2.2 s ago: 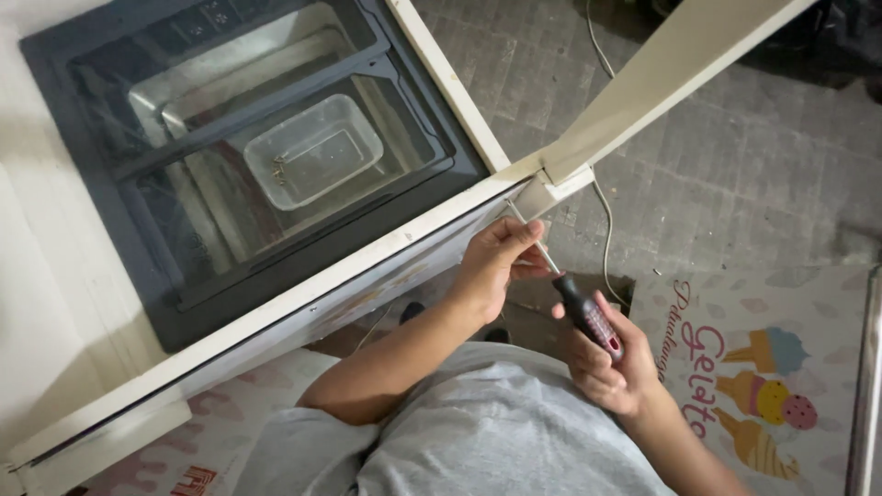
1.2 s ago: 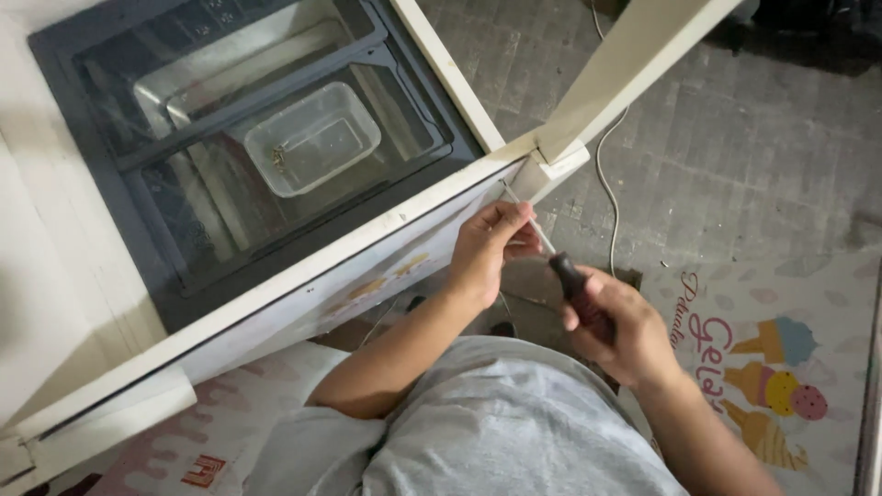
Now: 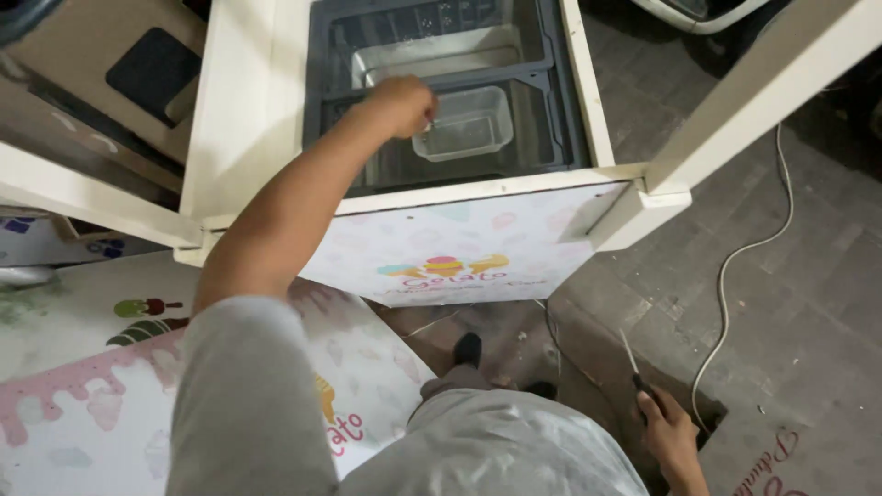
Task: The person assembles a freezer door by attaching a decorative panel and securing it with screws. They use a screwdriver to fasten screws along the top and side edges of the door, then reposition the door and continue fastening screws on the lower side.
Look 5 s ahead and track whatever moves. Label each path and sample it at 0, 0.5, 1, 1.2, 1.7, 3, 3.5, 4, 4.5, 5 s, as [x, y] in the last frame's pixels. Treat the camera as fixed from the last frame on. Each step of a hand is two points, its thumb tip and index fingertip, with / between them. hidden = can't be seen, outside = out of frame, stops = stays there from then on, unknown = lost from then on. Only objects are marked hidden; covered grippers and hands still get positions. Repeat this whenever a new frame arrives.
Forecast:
black and red screwdriver: [638, 382] [631, 452] [686, 365] [772, 314] [670, 285] [697, 234] [648, 439] [602, 404] [595, 443] [593, 423]
clear plastic screw container: [464, 124] [464, 124] [464, 124] [464, 124] [464, 124] [464, 124] [464, 124] [460, 104] [433, 88] [418, 78]
cream freezer cart with gelato panel: [434, 197] [434, 197] [434, 197] [434, 197] [469, 243] [438, 243] [453, 171] stops
left hand: [424, 124]/[427, 118] [463, 112]/[456, 111] [440, 112]/[432, 115] [404, 248]/[410, 207] [375, 277]/[354, 253] [416, 194]/[402, 203] [451, 130]/[445, 131] [427, 112]/[422, 113] [406, 106]/[400, 93] [383, 81]/[392, 81]
right hand: [647, 401]/[642, 397] [630, 464]/[630, 474] [660, 358]/[683, 352] [690, 286]/[729, 288] [625, 255]/[698, 247] [651, 228]/[691, 225] [615, 430]/[622, 436] [582, 408]/[588, 414] [574, 445]/[585, 449] [568, 428]/[578, 430]

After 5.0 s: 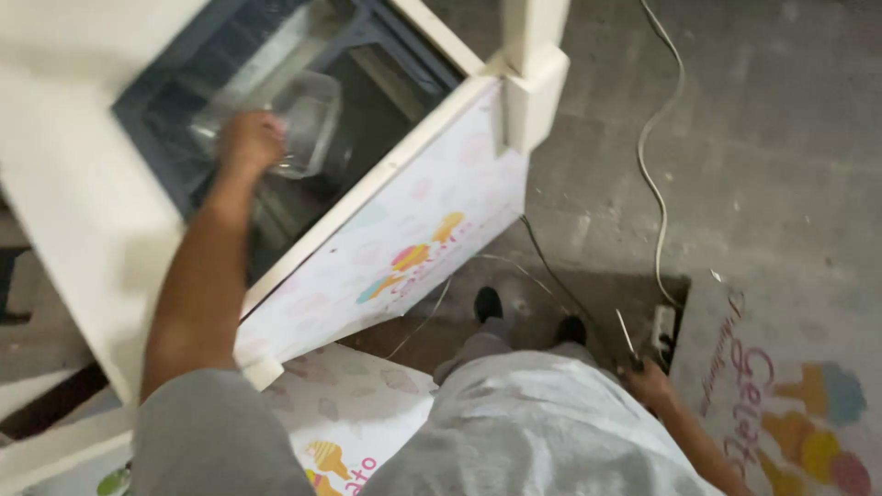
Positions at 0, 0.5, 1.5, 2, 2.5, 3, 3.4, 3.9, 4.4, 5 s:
black and red screwdriver: [634, 355] [613, 367] [544, 260] [537, 243] [539, 242] [534, 236] [539, 231] stops
clear plastic screw container: [299, 124] [325, 132] hidden hidden hidden hidden hidden hidden hidden hidden
left hand: [267, 143]/[276, 139] [510, 326]/[527, 320] [512, 229]/[511, 225] [509, 209]/[509, 205] [510, 207]/[511, 202] [508, 208]/[507, 204] [512, 203]/[513, 200] [514, 203]/[515, 201] [526, 204]/[520, 207] [530, 204]/[526, 208]
right hand: [614, 373]/[624, 368] [604, 378]/[615, 374] [546, 273]/[547, 268] [539, 251]/[538, 256] [545, 242]/[538, 249] [536, 243]/[539, 236] [539, 238]/[543, 230] [539, 236]/[542, 230] [540, 239]/[547, 231] [547, 231]/[551, 232]

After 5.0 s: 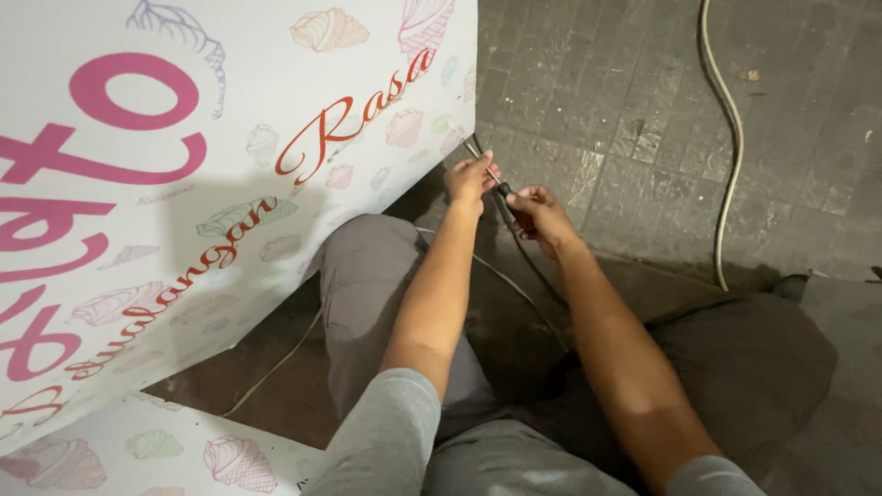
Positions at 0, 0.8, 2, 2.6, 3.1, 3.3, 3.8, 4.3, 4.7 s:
black and red screwdriver: [502, 187] [501, 186] [496, 192] [491, 191] [498, 191] [497, 194] [491, 212] [435, 258] [407, 309]
small metal screw: [463, 141] [463, 141] [463, 147] [458, 148] [461, 149] [462, 152] [455, 188] [400, 212] hidden
left hand: [487, 152]/[482, 160] [486, 151]/[487, 157] [443, 155]/[451, 148] [442, 155]/[448, 148] [442, 156]/[451, 149] [447, 159]/[453, 155] [454, 174]/[455, 174] [402, 215]/[402, 215] [381, 256]/[377, 253]
right hand: [512, 195]/[519, 197] [529, 193]/[523, 199] [504, 206]/[501, 198] [498, 207]/[497, 197] [505, 205]/[505, 195] [504, 210]/[505, 199] [511, 226]/[505, 217] [445, 288]/[443, 271] [411, 333]/[415, 313]

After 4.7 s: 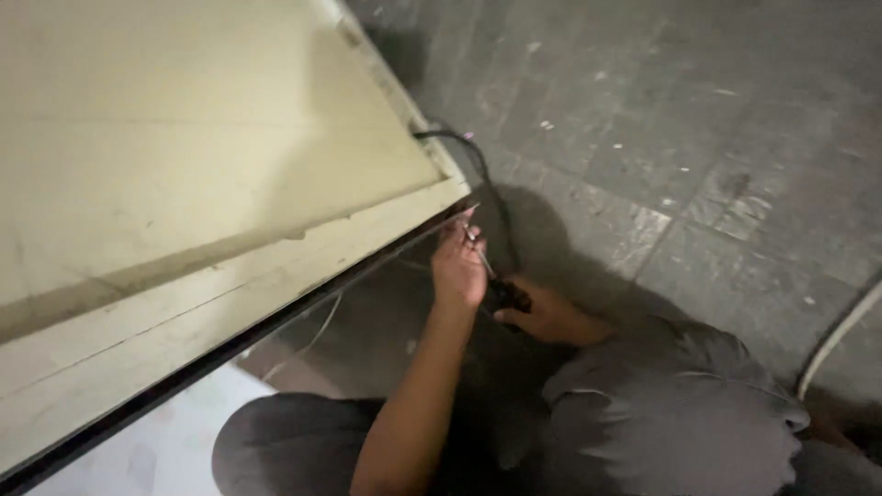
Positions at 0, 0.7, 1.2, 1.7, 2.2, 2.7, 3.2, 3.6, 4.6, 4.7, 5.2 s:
black and red screwdriver: [493, 281] [486, 288] [477, 292] [477, 296] [480, 296] [503, 281] [507, 271] [515, 256] [496, 274] stops
small metal screw: hidden hidden [438, 240] [439, 238] [446, 238] [450, 226] [448, 221] stops
left hand: [460, 227]/[456, 222] [445, 240]/[443, 240] [433, 246]/[431, 238] [431, 243]/[432, 232] [440, 237]/[443, 226] [443, 228]/[446, 219] [445, 225]/[444, 218] [443, 222]/[443, 217] [440, 227]/[439, 217] [443, 227]/[446, 214] [459, 226]/[459, 223]
right hand: [496, 315]/[503, 283] [483, 323]/[482, 286] [480, 325]/[479, 282] [479, 328]/[481, 291] [490, 327]/[485, 304] [520, 299]/[511, 279] [520, 290]/[514, 270] [533, 279]/[525, 257] [520, 276]/[497, 278] [515, 273]/[499, 289] [525, 258]/[504, 284]

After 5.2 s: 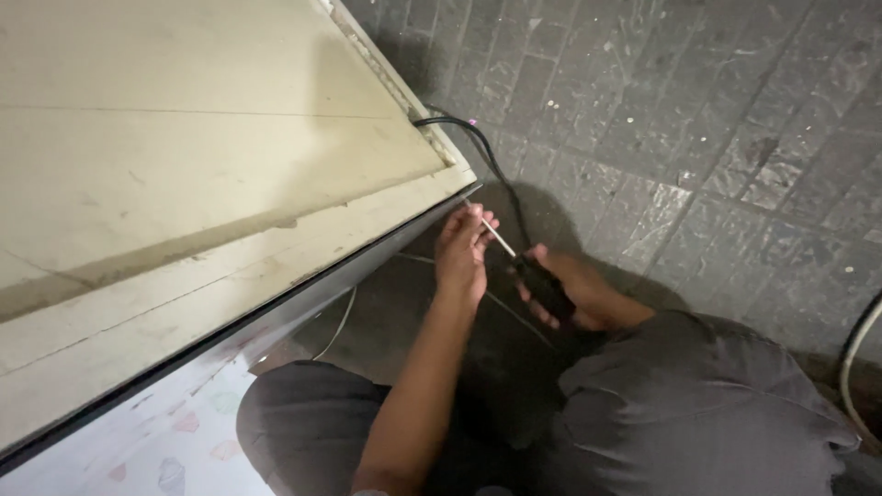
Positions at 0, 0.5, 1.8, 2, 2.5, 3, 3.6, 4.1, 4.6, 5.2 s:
left hand: [476, 211]/[476, 208] [481, 215]/[490, 210] [449, 208]/[449, 192] [451, 207]/[452, 193] [453, 207]/[454, 193] [475, 207]/[485, 196] [474, 199]/[473, 193] [464, 200]/[473, 186] stops
right hand: [542, 243]/[522, 269] [539, 252]/[527, 270] [522, 266]/[527, 258] [529, 254]/[516, 273] [531, 246]/[518, 274] [531, 243]/[518, 275] [540, 263]/[537, 286] [538, 253]/[528, 282] [536, 259]/[522, 266] [527, 250]/[523, 280]

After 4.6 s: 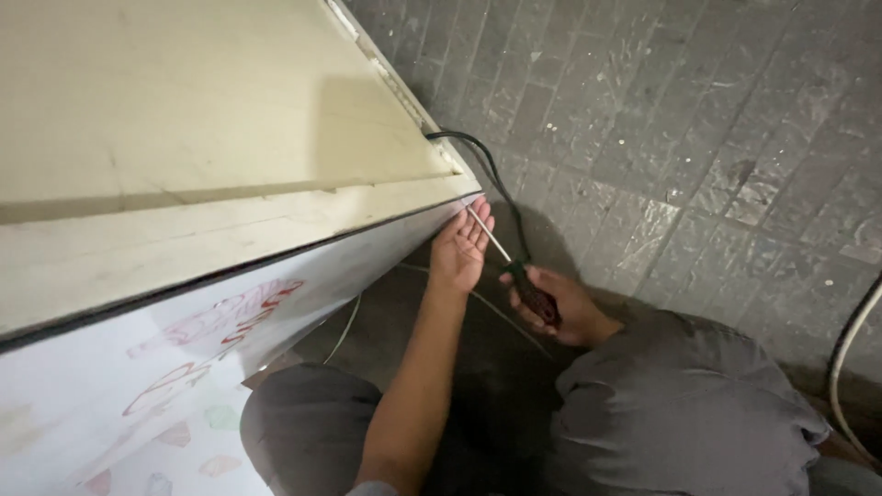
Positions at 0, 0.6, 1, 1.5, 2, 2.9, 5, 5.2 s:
right hand: [529, 272]/[516, 278] [521, 262]/[517, 291] [536, 255]/[516, 284] [533, 261]/[522, 281] [532, 251]/[522, 277] [525, 251]/[523, 274] unknown

